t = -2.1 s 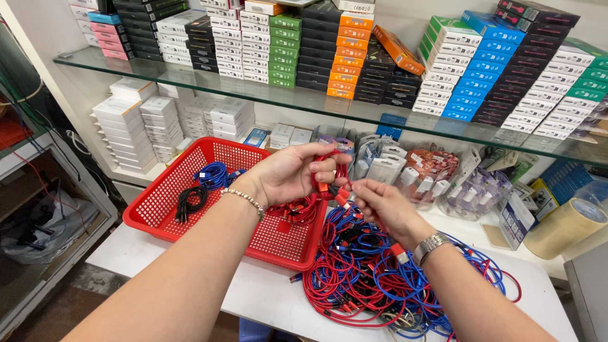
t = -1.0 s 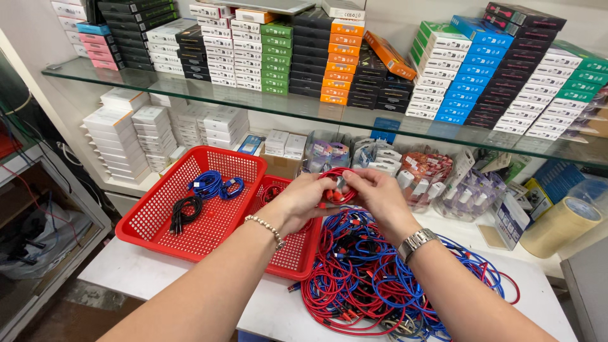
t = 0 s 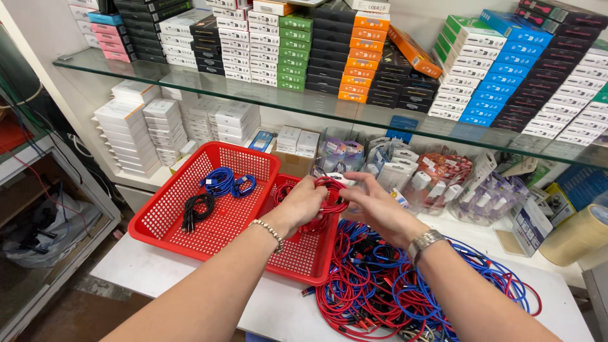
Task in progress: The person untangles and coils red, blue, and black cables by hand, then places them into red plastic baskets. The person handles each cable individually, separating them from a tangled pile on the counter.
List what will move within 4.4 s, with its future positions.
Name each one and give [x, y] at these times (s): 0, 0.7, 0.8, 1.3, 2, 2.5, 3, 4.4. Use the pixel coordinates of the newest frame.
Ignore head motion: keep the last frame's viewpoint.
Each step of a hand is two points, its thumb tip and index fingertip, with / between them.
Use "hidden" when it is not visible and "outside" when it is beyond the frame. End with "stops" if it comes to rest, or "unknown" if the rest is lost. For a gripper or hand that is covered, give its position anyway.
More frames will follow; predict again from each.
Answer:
red braided cable: [331, 195] [280, 234] [282, 236] [280, 232] [282, 232] [282, 232] hidden hidden
blue braided cable: hidden hidden hidden hidden [388, 216] [439, 228] [473, 175] [413, 195]
left hand: [323, 190]/[324, 191] [271, 239]/[262, 233] [273, 243]/[269, 243] [278, 247]/[284, 243] [373, 215]/[374, 218] [426, 245]/[420, 239] [441, 199]/[434, 206] [436, 156]/[435, 168]
right hand: [342, 195]/[339, 187] [286, 233]/[285, 234] [287, 236]/[285, 236] [290, 226]/[292, 227] [400, 222]/[402, 217] [468, 221]/[472, 218] [535, 178]/[535, 184] [432, 176]/[422, 180]

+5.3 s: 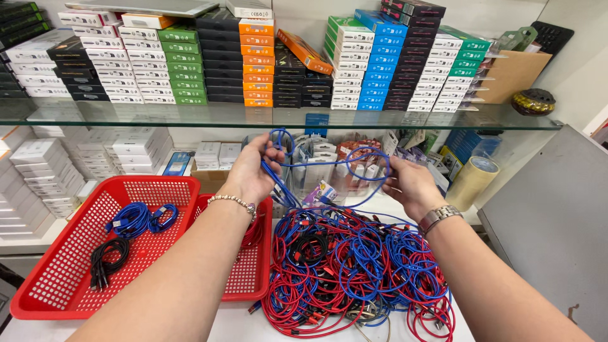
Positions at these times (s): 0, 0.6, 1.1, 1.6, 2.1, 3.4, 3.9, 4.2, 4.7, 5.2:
blue braided cable: [318, 169] [327, 167] [348, 183] [321, 156] [350, 171] [318, 177] [320, 180] [314, 207] [331, 199] [327, 182]
left hand: [266, 134]/[270, 144] [326, 162]/[320, 171] [339, 190]/[340, 192] [304, 154]/[303, 156] [331, 174]/[325, 168] [319, 157]/[320, 155] [308, 158]/[310, 154] [269, 161]/[276, 150] [340, 186]/[343, 186] [316, 171]/[316, 167]
right hand: [391, 156]/[383, 162] [363, 156]/[359, 163] [392, 162]/[393, 165] [373, 174]/[359, 189] [398, 204]/[392, 179] [315, 176]/[312, 181] [386, 167]/[383, 177] [383, 200]/[380, 211] [388, 172]/[389, 178] [418, 211]/[424, 212]

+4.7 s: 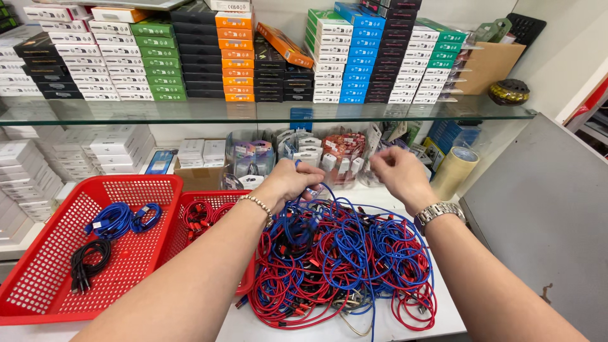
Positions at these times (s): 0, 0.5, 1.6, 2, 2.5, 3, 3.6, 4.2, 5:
blue braided cable: [313, 190] [309, 174] [311, 191] [301, 163] [308, 147] [264, 144] [258, 170] [285, 150] [303, 148]
left hand: [321, 177]/[324, 177] [297, 163]/[298, 159] [327, 158]/[328, 146] [287, 149]/[289, 163] [293, 148]/[300, 168] [249, 113]/[258, 116] [270, 143]/[283, 149] [273, 112]/[292, 116] [290, 116]/[307, 121]
right hand: [367, 161]/[369, 167] [399, 198]/[405, 199] [323, 172]/[315, 177] [364, 164]/[365, 177] [361, 130]/[352, 140] [345, 162]/[348, 174] [288, 193]/[276, 206] [300, 196]/[290, 202] [314, 176]/[308, 184]

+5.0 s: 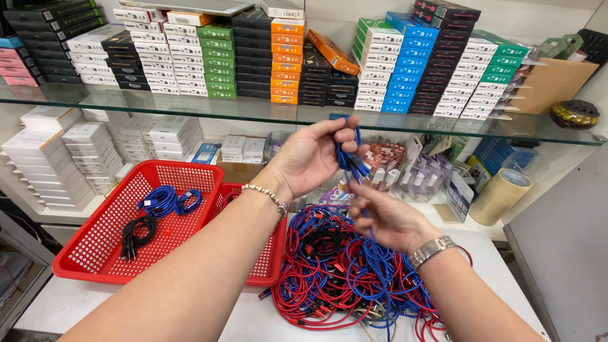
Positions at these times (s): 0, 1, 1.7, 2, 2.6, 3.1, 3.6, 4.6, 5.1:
blue braided cable: [349, 154] [316, 165] [319, 162] [306, 198] [321, 169] [314, 184] [339, 178] [331, 187] [308, 181]
left hand: [340, 121]/[356, 128] [327, 134]/[325, 149] [336, 121]/[344, 135] [328, 185]/[319, 208] [334, 145]/[333, 154] [333, 157]/[339, 179] [339, 175]/[342, 172] [325, 178]/[330, 180] [303, 177]/[302, 170]
right hand: [355, 182]/[348, 189] [324, 191]/[310, 203] [322, 186]/[308, 200] [351, 183]/[351, 197] [312, 189]/[309, 197] [329, 176]/[328, 162] [347, 164]/[345, 162] [326, 183]/[333, 170] [327, 173]/[323, 173]

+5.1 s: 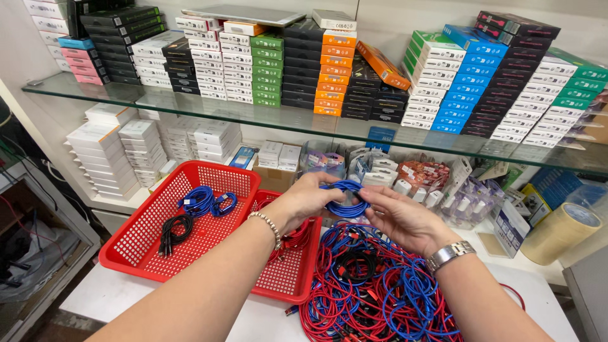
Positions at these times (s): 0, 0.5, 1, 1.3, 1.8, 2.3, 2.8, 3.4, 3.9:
blue braided cable: [347, 199] [292, 205] [228, 187] [221, 192] [225, 195] [233, 201] stops
left hand: [342, 194]/[341, 186] [278, 202]/[279, 198] [214, 190]/[214, 187] [208, 199]/[209, 197] [216, 203]/[216, 204] [215, 197]/[217, 200] [272, 174]/[273, 174] [399, 210]/[401, 215] [404, 238]/[405, 242]
right hand: [368, 193]/[363, 191] [307, 197]/[305, 193] [238, 179]/[234, 172] [226, 183]/[226, 178] [235, 186]/[230, 184] [235, 169]/[232, 169] [279, 176]/[276, 177] [425, 240]/[422, 242] [418, 285]/[429, 281]

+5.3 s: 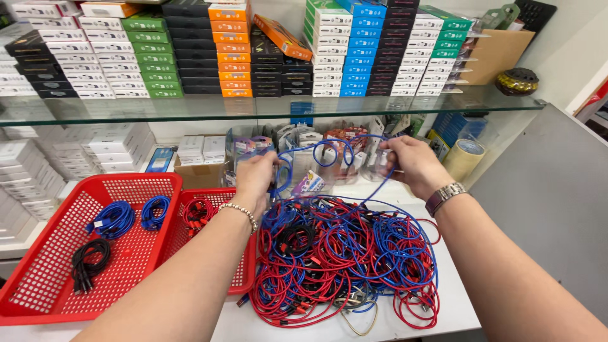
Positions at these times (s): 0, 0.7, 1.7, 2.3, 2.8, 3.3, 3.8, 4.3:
blue braided cable: [325, 154] [303, 156] [287, 152] [290, 165] [297, 171] [289, 159] [289, 181] [287, 179]
left hand: [278, 155]/[282, 161] [308, 171]/[310, 173] [263, 146]/[273, 152] [279, 155]/[284, 159] [286, 149]/[291, 152] [270, 150]/[270, 153] [285, 167]/[291, 178] [288, 154]/[289, 156]
right hand: [390, 143]/[383, 149] [323, 119]/[311, 123] [331, 141]/[324, 158] [312, 160]/[306, 168] [300, 180]/[295, 185] [312, 156]/[299, 165] [319, 166]/[316, 158] [299, 142]/[298, 158]

